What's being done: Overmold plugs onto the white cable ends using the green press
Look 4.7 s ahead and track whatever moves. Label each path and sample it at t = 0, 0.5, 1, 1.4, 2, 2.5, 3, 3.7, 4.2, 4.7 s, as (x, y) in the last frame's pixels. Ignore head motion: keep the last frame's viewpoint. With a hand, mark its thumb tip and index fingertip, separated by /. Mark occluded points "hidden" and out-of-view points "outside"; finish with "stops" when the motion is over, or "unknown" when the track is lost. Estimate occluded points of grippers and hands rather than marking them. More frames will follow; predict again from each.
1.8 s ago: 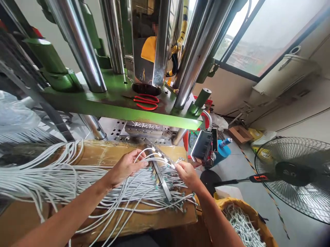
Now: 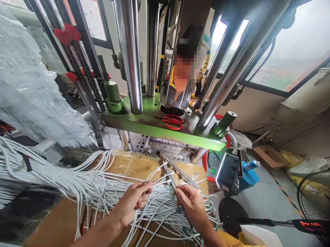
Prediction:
left hand: (155, 182)/(154, 187) (155, 180)/(153, 185) (154, 183)/(153, 188) (155, 183)/(154, 187) (160, 179)/(160, 183) (160, 182)/(159, 187) (160, 183)/(160, 189) (160, 184)/(160, 190) (160, 183)/(159, 190) (158, 182)/(157, 188)
right hand: (177, 189)/(174, 192) (173, 183)/(171, 187) (173, 174)/(170, 167) (171, 176)/(168, 177) (164, 185)/(159, 184) (163, 185)/(161, 185) (163, 186)/(160, 186) (164, 188)/(160, 187) (163, 187)/(160, 187) (162, 186)/(158, 186)

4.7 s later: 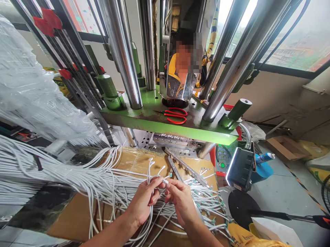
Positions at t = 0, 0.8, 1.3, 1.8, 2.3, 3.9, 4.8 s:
notched metal fixture bar: (187, 167) (187, 167) (187, 167) (187, 167) (187, 167) (186, 169) (193, 173)
bunch of white cables with molded plugs: (153, 180) (154, 187) (153, 188) (154, 188) (154, 188) (166, 178) (167, 181)
left hand: (163, 179)/(163, 184) (158, 189)/(159, 204) (156, 186)/(159, 206) (157, 187)/(159, 208) (157, 187)/(159, 210) (107, 143)/(108, 142) (173, 172)/(171, 168)
right hand: (167, 183)/(163, 182) (178, 179)/(179, 167) (174, 179)/(171, 174) (175, 180)/(171, 177) (173, 181)/(170, 177) (190, 179)/(191, 174) (187, 167)/(183, 169)

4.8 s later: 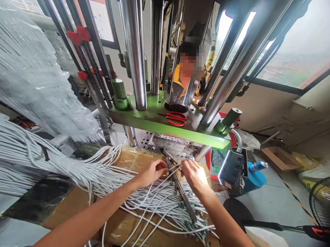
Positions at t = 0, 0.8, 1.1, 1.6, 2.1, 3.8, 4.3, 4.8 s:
notched metal fixture bar: (181, 190) (180, 184) (181, 187) (188, 197) (172, 172) hidden hidden hidden
bunch of white cables with molded plugs: (164, 180) (156, 174) (156, 175) (160, 173) (164, 170) hidden hidden hidden
left hand: (171, 171)/(169, 168) (156, 164)/(157, 161) (146, 166)/(150, 162) (164, 163)/(165, 158) (159, 169)/(161, 166) unknown
right hand: (184, 167)/(180, 169) (189, 202)/(185, 192) (182, 205)/(184, 186) (187, 227)/(189, 203) (172, 192)/(172, 179) (177, 143)/(178, 139) (180, 137)/(180, 134) (180, 142)/(179, 140)

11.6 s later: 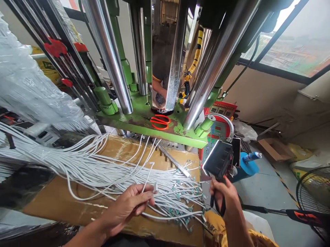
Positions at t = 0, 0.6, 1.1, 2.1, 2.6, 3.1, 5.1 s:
bunch of white cables with molded plugs: (147, 187) (146, 203) (146, 199) (148, 198) (151, 198) (152, 202) hidden
black and orange cutting pliers: hidden (167, 230) (167, 224) (166, 219) (167, 225) hidden hidden
left hand: (156, 192)/(156, 195) (156, 200)/(155, 201) (152, 192)/(154, 194) (156, 194)/(154, 198) (159, 201)/(159, 211) (160, 207)/(160, 219) unknown

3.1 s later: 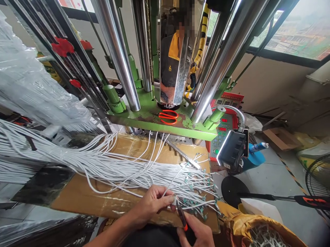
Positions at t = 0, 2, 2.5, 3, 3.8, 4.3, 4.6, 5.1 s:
bunch of white cables with molded plugs: (168, 193) hidden hidden (178, 184) (173, 184) stops
black and orange cutting pliers: hidden hidden (188, 206) (189, 211) (181, 210) (179, 210) (180, 213) (182, 213)

